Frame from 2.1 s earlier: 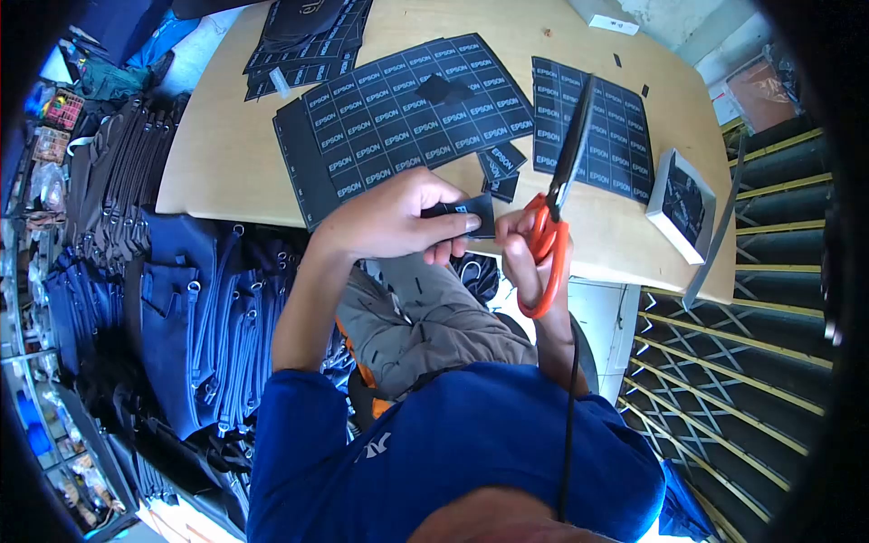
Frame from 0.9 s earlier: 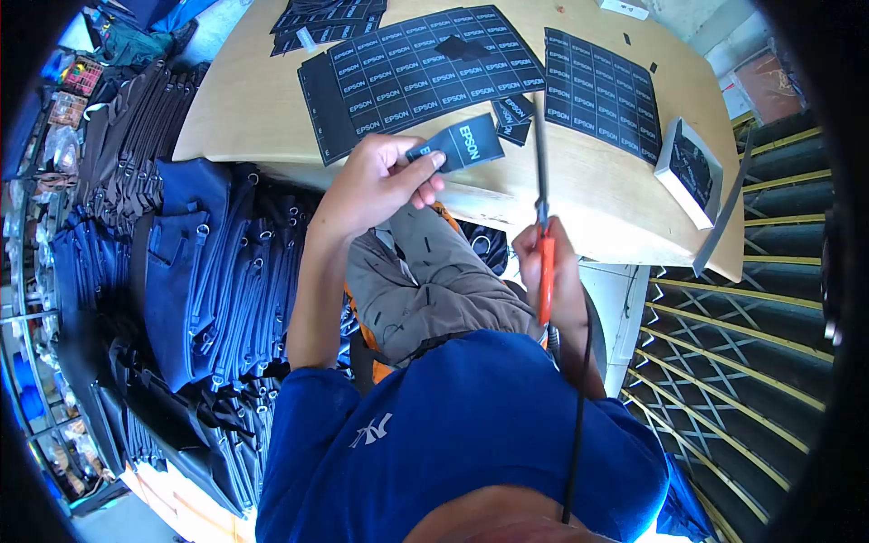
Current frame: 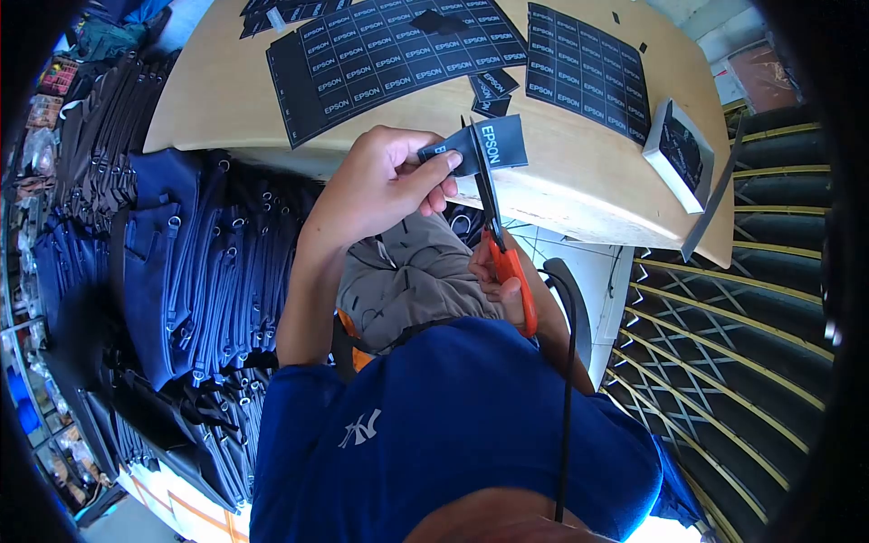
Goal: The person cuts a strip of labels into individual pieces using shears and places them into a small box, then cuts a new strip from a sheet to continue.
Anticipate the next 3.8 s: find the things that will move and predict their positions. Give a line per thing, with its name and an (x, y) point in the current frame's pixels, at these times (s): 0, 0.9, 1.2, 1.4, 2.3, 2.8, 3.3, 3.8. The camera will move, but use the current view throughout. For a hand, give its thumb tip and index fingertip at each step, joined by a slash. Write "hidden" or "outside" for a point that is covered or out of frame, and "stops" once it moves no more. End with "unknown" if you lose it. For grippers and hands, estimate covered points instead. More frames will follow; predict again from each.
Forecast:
orange-handled shears: (496, 233) (495, 209) (496, 196) (498, 189) (500, 159) (543, 168) (558, 192) (563, 210)
short black EPSON label strip: (470, 148) (470, 116) (456, 100) (457, 91) (465, 81) (470, 77) (491, 78) (504, 103)
left hand: (457, 161)/(452, 184) (457, 128)/(448, 152) (457, 110)/(453, 127) (459, 99)/(455, 116) (473, 87)/(463, 106) (470, 98)/(457, 89) (511, 136)/(496, 61) (500, 119)/(503, 95)
right hand: (510, 285)/(486, 269) (484, 229)/(490, 252) (482, 217)/(495, 239) (481, 214)/(493, 228) (499, 169)/(496, 214) (556, 179)/(524, 214) (547, 212)/(541, 231) (530, 234)/(563, 239)

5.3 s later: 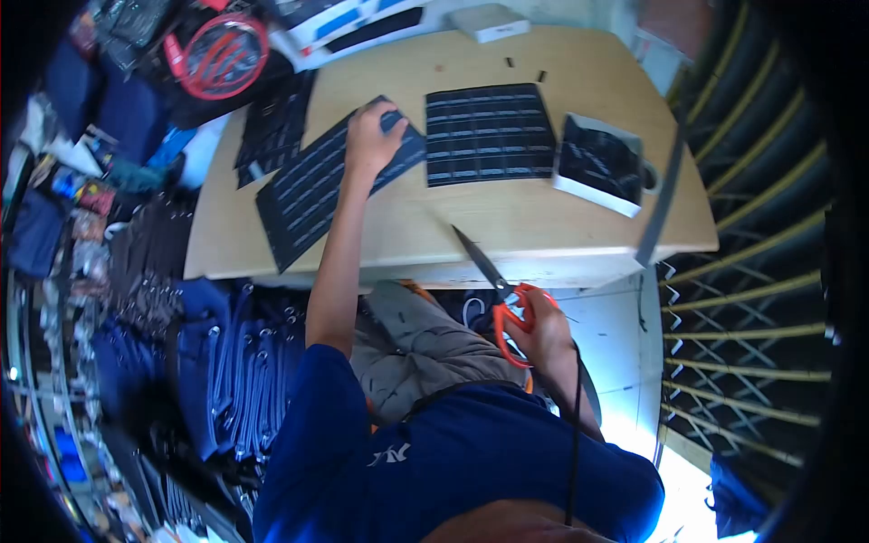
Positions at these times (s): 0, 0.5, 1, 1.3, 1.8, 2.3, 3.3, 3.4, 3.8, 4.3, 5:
orange-handled shears: (505, 292) (474, 300) (474, 305) (471, 302) (491, 301) (464, 290) (411, 301) (408, 303) (384, 304) (378, 334) (382, 326)
short black EPSON label strip: (390, 121) (350, 153) (367, 143) (442, 119) hidden hidden hidden hidden hidden hidden hidden
long black EPSON label strip: (277, 225) (277, 225) (277, 225) (277, 225) (277, 225) (274, 221) (271, 245) (292, 253) (356, 337) (377, 365) (376, 340)
small pile of black EPSON labels: (390, 122) (346, 154) (362, 145) (433, 121) hidden hidden hidden hidden hidden hidden hidden
plain black label pieces: hidden (366, 149) (369, 145) (444, 118) hidden hidden hidden hidden hidden hidden hidden
left hand: (404, 121)/(393, 109) (354, 156)/(349, 148) (375, 148)/(368, 138) (449, 127)/(446, 117) (587, 160)/(583, 134) (294, 233)/(273, 234) (280, 264)/(280, 241) (300, 285)/(302, 266) (345, 361)/(346, 348) (372, 419)/(367, 406) (353, 383)/(360, 376)
right hand: (501, 322)/(521, 298) (478, 329)/(495, 302) (479, 333)/(495, 306) (479, 331)/(494, 302) (491, 327)/(511, 310) (458, 324)/(477, 299) (404, 340)/(420, 318) (399, 333)/(410, 326) (375, 330)/(382, 328) (376, 365)/(370, 351) (356, 345)/(352, 333)

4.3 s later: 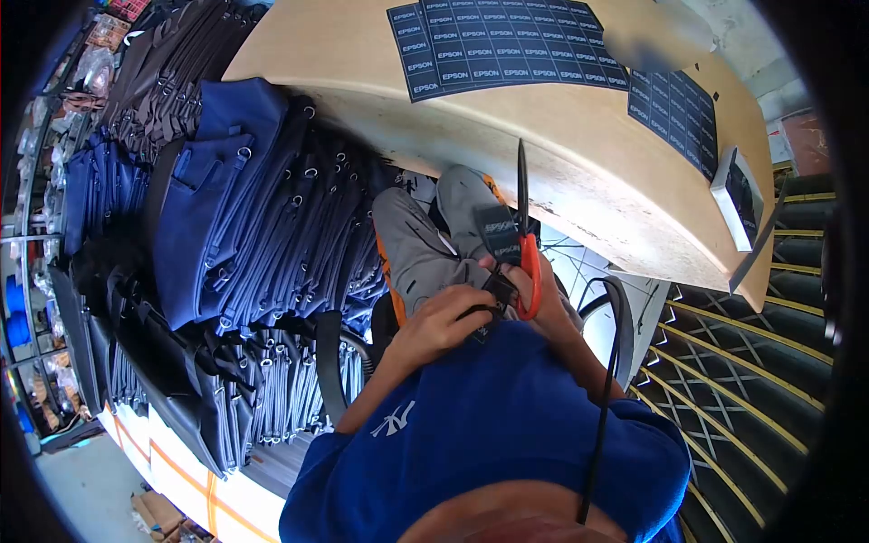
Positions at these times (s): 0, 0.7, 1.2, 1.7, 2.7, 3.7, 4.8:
orange-handled shears: (524, 231) (565, 228) (716, 206) (612, 237) (596, 229) (593, 224) (608, 219)
long black EPSON label strip: (500, 265) (519, 238) (633, 170) (611, 129) (628, 162) (626, 156) (648, 144)
left hand: (474, 331)/(484, 316) (470, 279)/(472, 271) (570, 142)/(565, 139) (563, 131)/(556, 126) (577, 163)/(569, 174) (581, 160)/(573, 170) (578, 143)/(572, 146)
right hand: (506, 265)/(501, 246) (521, 236)/(513, 218) (681, 191)/(670, 178) (579, 269)/(591, 259) (604, 251)/(577, 260) (596, 235)/(580, 257) (601, 237)/(591, 246)

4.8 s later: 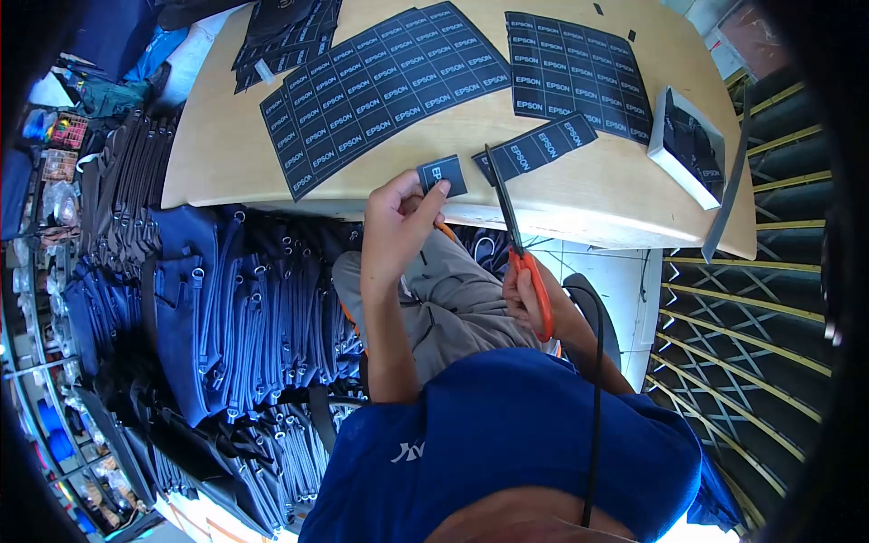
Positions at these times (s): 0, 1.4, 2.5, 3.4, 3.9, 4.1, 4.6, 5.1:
orange-handled shears: (517, 247) (539, 250) (548, 288) (523, 290) (514, 274) stops
long black EPSON label strip: (535, 148) (551, 166) (498, 173) (493, 176) (513, 199) stops
black EPSON label: (441, 178) (438, 111) stops
left hand: (447, 187)/(445, 190) (499, 179)/(486, 160) (460, 188)/(399, 187) (459, 205)/(456, 201) (472, 223)/(470, 219) stops
right hand: (510, 273)/(506, 281) (528, 283)/(530, 278) (535, 323)/(544, 313) (527, 321)/(519, 324) (519, 306)/(511, 312) (521, 305)/(513, 313) (516, 295)/(517, 312) (511, 295)/(517, 318)

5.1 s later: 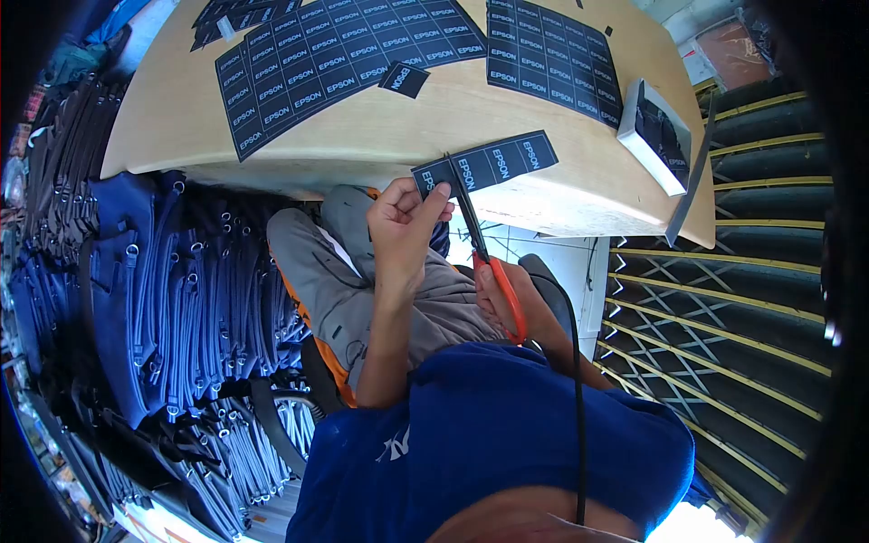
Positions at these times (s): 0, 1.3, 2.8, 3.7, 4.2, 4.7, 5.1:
orange-handled shears: (481, 250) (510, 222) (561, 198) (528, 234) (514, 269) (509, 254) (511, 248)
long black EPSON label strip: (485, 166) (508, 133) (520, 191) (518, 162) (519, 164) (527, 173) (527, 169)
black EPSON label: hidden (424, 124) (406, 81) stops
left hand: (443, 190)/(437, 186) (437, 123)/(426, 118) (484, 233)/(491, 199) (486, 169)/(487, 173) (485, 177)/(479, 185) (491, 186)/(482, 199) (495, 186)/(484, 198)
right hand: (477, 269)/(481, 294) (496, 255)/(502, 261) (505, 217)/(534, 219) (525, 275)/(510, 264) (506, 306)/(502, 298) (501, 285)/(494, 285) (514, 280)/(493, 277)

